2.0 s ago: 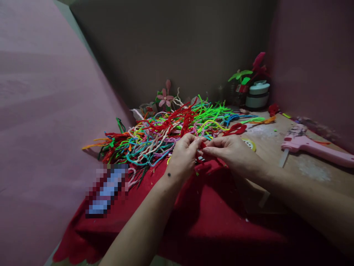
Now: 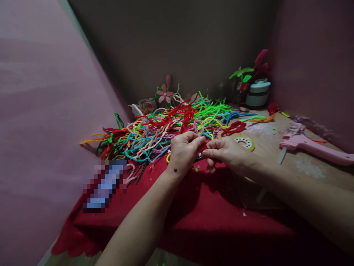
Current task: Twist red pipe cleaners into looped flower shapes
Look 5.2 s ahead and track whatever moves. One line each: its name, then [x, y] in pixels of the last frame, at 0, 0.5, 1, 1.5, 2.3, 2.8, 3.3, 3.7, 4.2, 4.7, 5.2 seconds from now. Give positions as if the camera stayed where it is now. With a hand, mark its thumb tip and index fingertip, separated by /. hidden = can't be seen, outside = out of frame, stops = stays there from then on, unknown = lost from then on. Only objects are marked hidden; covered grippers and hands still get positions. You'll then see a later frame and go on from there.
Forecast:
red pipe cleaner loop: [203, 149] [207, 130] [215, 132] [221, 136] [207, 138] [209, 142] [210, 136] [210, 137] [213, 138] [211, 135] [210, 135]
left hand: [206, 138]/[203, 145] [205, 131]/[205, 137] [219, 144]/[213, 145] [212, 142]/[219, 134] [207, 143]/[209, 145] [207, 151]/[208, 152] [208, 139]/[203, 137] [218, 142]/[206, 142] [219, 149]/[210, 141] [212, 142]/[209, 147] [208, 142]/[207, 146]
right hand: [200, 153]/[207, 160] [204, 135]/[205, 138] [211, 133]/[213, 137] [218, 130]/[221, 128] [213, 145]/[220, 149] [211, 146]/[209, 153] [211, 142]/[211, 148] [210, 143]/[212, 150] [212, 138]/[216, 145] [212, 135]/[212, 139] [212, 133]/[213, 141]

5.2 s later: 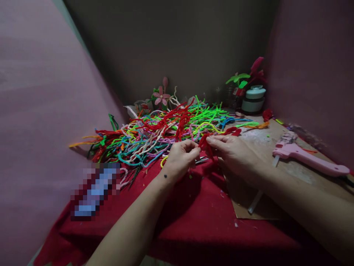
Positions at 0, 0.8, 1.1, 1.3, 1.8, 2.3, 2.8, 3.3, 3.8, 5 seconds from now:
red pipe cleaner loop: [205, 143] [204, 140] [203, 140] [202, 140] [203, 140] [205, 140] [205, 141] [207, 144] [207, 150] [208, 150]
left hand: [203, 150]/[201, 154] [201, 150]/[199, 154] [201, 151]/[200, 155] [201, 150]/[200, 155] [203, 150]/[201, 154] [205, 150]/[202, 149] [206, 150]/[203, 146] [207, 154]/[205, 154] [202, 156]/[200, 159] [209, 157]/[207, 164]
right hand: [206, 142]/[207, 149] [206, 147]/[207, 150] [206, 148]/[205, 151] [206, 148]/[204, 154] [209, 148]/[208, 153] [206, 145]/[210, 155] [204, 147]/[208, 157] [204, 145]/[207, 147] [207, 141]/[210, 146] [207, 143]/[209, 150]

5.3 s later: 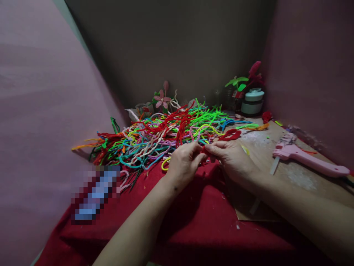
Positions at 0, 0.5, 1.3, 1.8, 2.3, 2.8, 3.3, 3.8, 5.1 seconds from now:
red pipe cleaner loop: [205, 150] [208, 152] [200, 151] [201, 154] [199, 158] [199, 159] [200, 157] [206, 145] [211, 145]
left hand: [206, 156]/[204, 154] [205, 156]/[205, 159] [200, 144]/[199, 151] [200, 151]/[201, 154] [199, 153]/[198, 159] [200, 156]/[198, 162] [206, 150]/[200, 158] [205, 154]/[201, 159] [217, 166]/[212, 172]
right hand: [206, 146]/[210, 157] [206, 146]/[210, 155] [199, 155]/[198, 162] [200, 158]/[201, 168] [202, 160]/[201, 170] [200, 165]/[200, 171] [198, 165]/[206, 173] [203, 150]/[204, 156] [207, 144]/[209, 148]

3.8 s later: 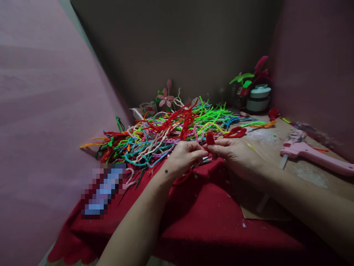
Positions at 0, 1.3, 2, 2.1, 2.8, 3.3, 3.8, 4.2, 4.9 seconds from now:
red pipe cleaner loop: [210, 142] [215, 142] [211, 142] [211, 142] [207, 148] [204, 157] [204, 153] stops
left hand: [209, 151]/[206, 156] [222, 164]/[217, 169] [208, 146]/[206, 151] [211, 146]/[205, 151] [212, 151]/[207, 153] [207, 151]/[205, 155] [205, 148]/[205, 150] [210, 152]/[208, 155] [211, 149]/[201, 155]
right hand: [207, 147]/[209, 154] [211, 142]/[213, 145] [209, 147]/[212, 153] [208, 148]/[212, 153] [204, 157]/[209, 163] [202, 166]/[209, 171] [204, 160]/[209, 167] [206, 160]/[211, 166] [204, 158]/[208, 165]

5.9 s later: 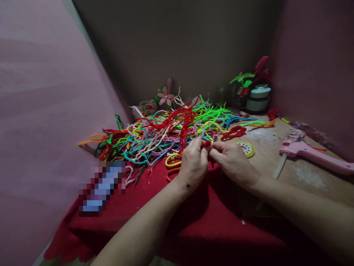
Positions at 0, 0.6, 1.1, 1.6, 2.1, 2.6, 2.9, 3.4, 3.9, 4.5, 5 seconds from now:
red pipe cleaner loop: [207, 146] [204, 144] [204, 146] [202, 145] [203, 145] [208, 141] [211, 138] [210, 143] [212, 142] [213, 141] [215, 142]
left hand: [207, 148]/[208, 153] [211, 152]/[208, 150] [207, 157]/[211, 152] [207, 144]/[204, 150] [208, 148]/[203, 154] [207, 148]/[204, 151] [200, 132]/[201, 143] [207, 145]/[204, 150] [208, 152]/[207, 157] [211, 145]/[208, 149] [210, 151]/[210, 157]
right hand: [211, 151]/[212, 160] [207, 150]/[213, 157] [205, 151]/[212, 157] [206, 156]/[209, 161] [204, 156]/[209, 163] [209, 145]/[216, 156] [212, 141]/[214, 149] [211, 148]/[215, 151] [211, 152]/[219, 155] [210, 147]/[216, 152] [211, 148]/[211, 152]

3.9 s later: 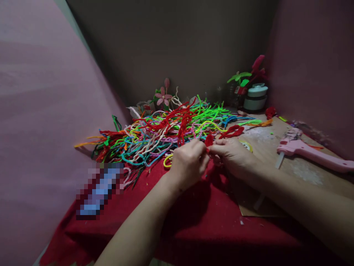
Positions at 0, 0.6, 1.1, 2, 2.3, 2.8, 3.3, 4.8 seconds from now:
red pipe cleaner loop: [209, 143] [210, 142] [212, 142] [213, 138] [209, 144] [214, 138] [212, 138] [211, 135]
left hand: [205, 152]/[204, 157] [207, 145]/[205, 150] [207, 151]/[207, 157] [205, 143]/[207, 142] [203, 150]/[207, 162] [208, 149]/[210, 156] [209, 150]/[210, 153] [205, 138]/[205, 140]
right hand: [208, 152]/[216, 155] [207, 147]/[213, 152] [208, 148]/[208, 152] [210, 146]/[215, 149] [206, 152]/[206, 155] [211, 145]/[210, 148] [209, 145]/[209, 148] [204, 164]/[204, 167]

